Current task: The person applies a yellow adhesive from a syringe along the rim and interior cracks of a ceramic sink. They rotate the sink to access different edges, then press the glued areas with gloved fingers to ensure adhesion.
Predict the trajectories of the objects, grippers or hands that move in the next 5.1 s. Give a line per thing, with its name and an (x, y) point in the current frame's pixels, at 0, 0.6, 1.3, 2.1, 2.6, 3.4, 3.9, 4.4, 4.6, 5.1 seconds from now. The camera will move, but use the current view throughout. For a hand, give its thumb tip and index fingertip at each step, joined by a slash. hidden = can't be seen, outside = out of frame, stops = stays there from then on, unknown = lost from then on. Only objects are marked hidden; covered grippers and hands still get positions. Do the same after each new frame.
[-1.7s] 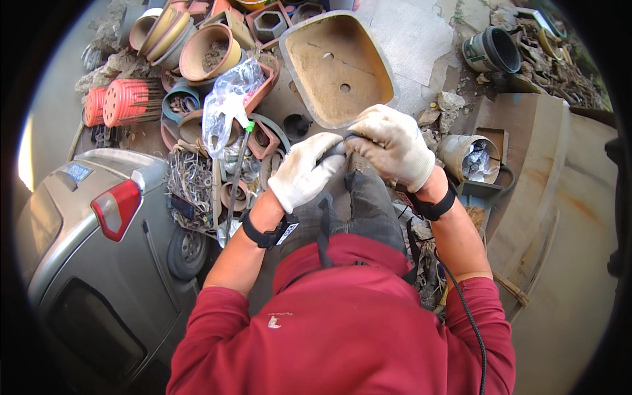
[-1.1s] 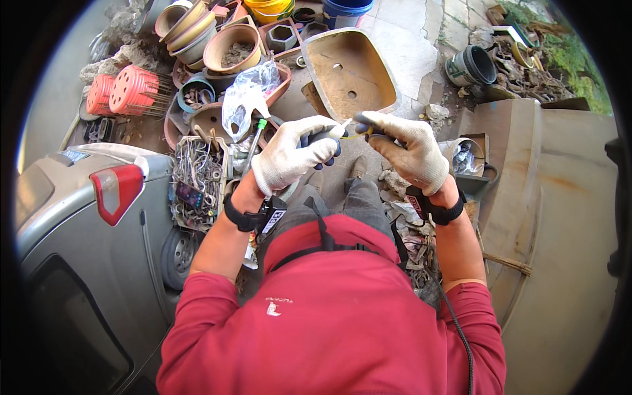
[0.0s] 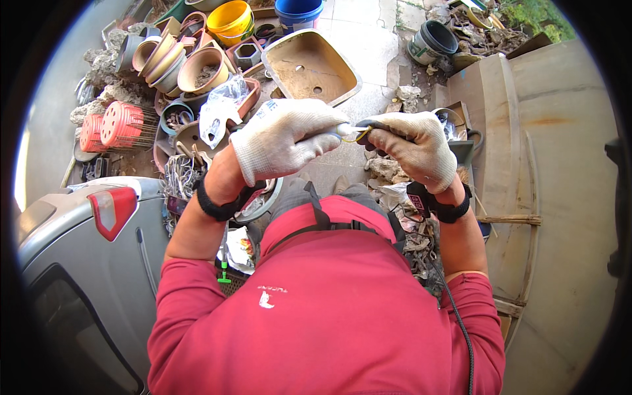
small white glue bottle with yellow tip: (349, 130) (336, 170) (362, 235) (396, 280) hidden hidden hidden hidden hidden hidden
left hand: (333, 142)/(343, 125) (330, 175)/(340, 168) (353, 235)/(363, 230) (317, 259)/(325, 248) (318, 262)/(324, 251) (298, 170)/(295, 160) (298, 107)/(284, 111) stops
right hand: (370, 137)/(362, 130) (343, 179)/(346, 180) (367, 238)/(365, 233) (391, 283)/(390, 282) (394, 285)/(392, 283) (363, 163)/(362, 170) (316, 95)/(317, 92) (327, 83)/(327, 84) (309, 99)/(304, 99) (318, 92)/(312, 86)

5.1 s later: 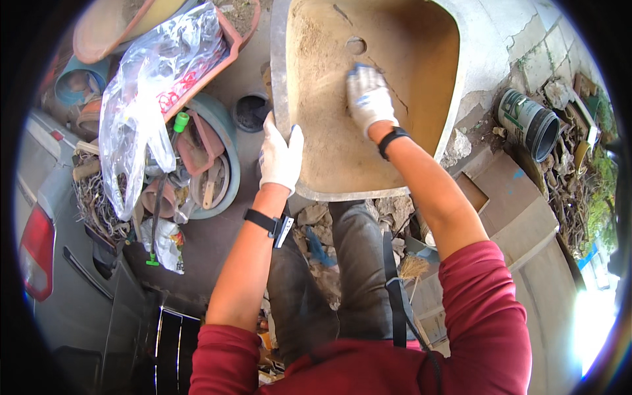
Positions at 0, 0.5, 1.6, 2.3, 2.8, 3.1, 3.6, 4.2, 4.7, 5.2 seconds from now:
rectangular ceramic basin with two holes: (365, 94) (370, 88) (378, 77) (365, 81) (363, 89) (359, 85) (364, 91) stops
small white glue bottle with yellow tip: hidden hidden hidden hidden hidden hidden hidden hidden (335, 262) (305, 277)
left hand: (296, 129)/(271, 112) (296, 127)/(273, 112) (310, 132)/(291, 117) (313, 128)/(293, 113) (316, 130)/(295, 116) (306, 128)/(284, 115) (162, 84)/(155, 81) (95, 154)/(93, 137) (329, 266)/(326, 259) (298, 289)/(308, 283)
right hand: (356, 96)/(354, 76) (368, 104)/(374, 82) (324, 66)/(316, 52) (373, 51)/(375, 27) (346, 40)/(348, 19) (364, 103)/(346, 84) (357, 111)/(362, 90) (322, 148)/(332, 117) (339, 270)/(331, 257) (308, 277)/(308, 273)

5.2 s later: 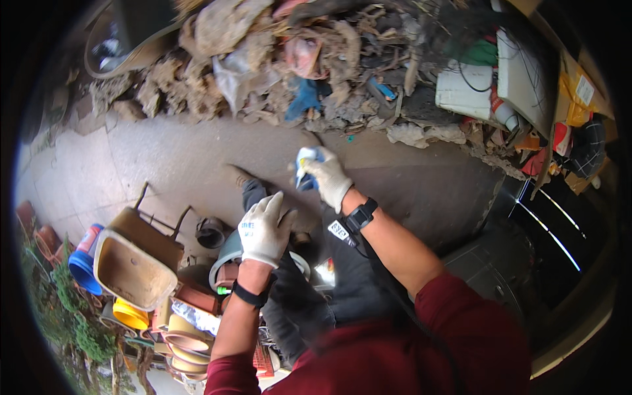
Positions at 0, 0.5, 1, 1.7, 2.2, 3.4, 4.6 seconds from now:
small white glue bottle with yellow tip: (306, 161) (418, 78) (408, 71) hidden hidden hidden hidden
left hand: (290, 212)/(280, 194) (328, 204)/(320, 190) (338, 202)/(328, 190) (334, 200)/(327, 193) (200, 259)/(194, 259) (181, 281)/(187, 285) (178, 284)/(182, 287)
right hand: (303, 160)/(303, 154) (414, 82)/(411, 82) (408, 66)/(404, 70) (416, 70)/(413, 65) (350, 104)/(350, 101) (119, 215)/(119, 203) (111, 225)/(114, 212)

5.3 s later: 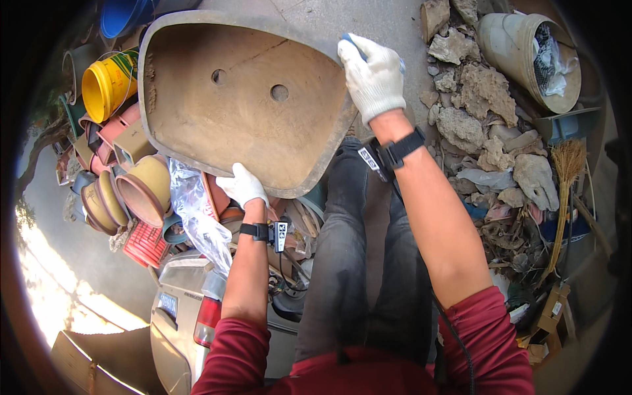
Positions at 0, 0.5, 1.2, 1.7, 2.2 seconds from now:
right hand: (344, 55)/(351, 48) (348, 66)/(358, 57) (352, 97)/(355, 69) (366, 108)/(379, 86) (353, 92)/(358, 74)

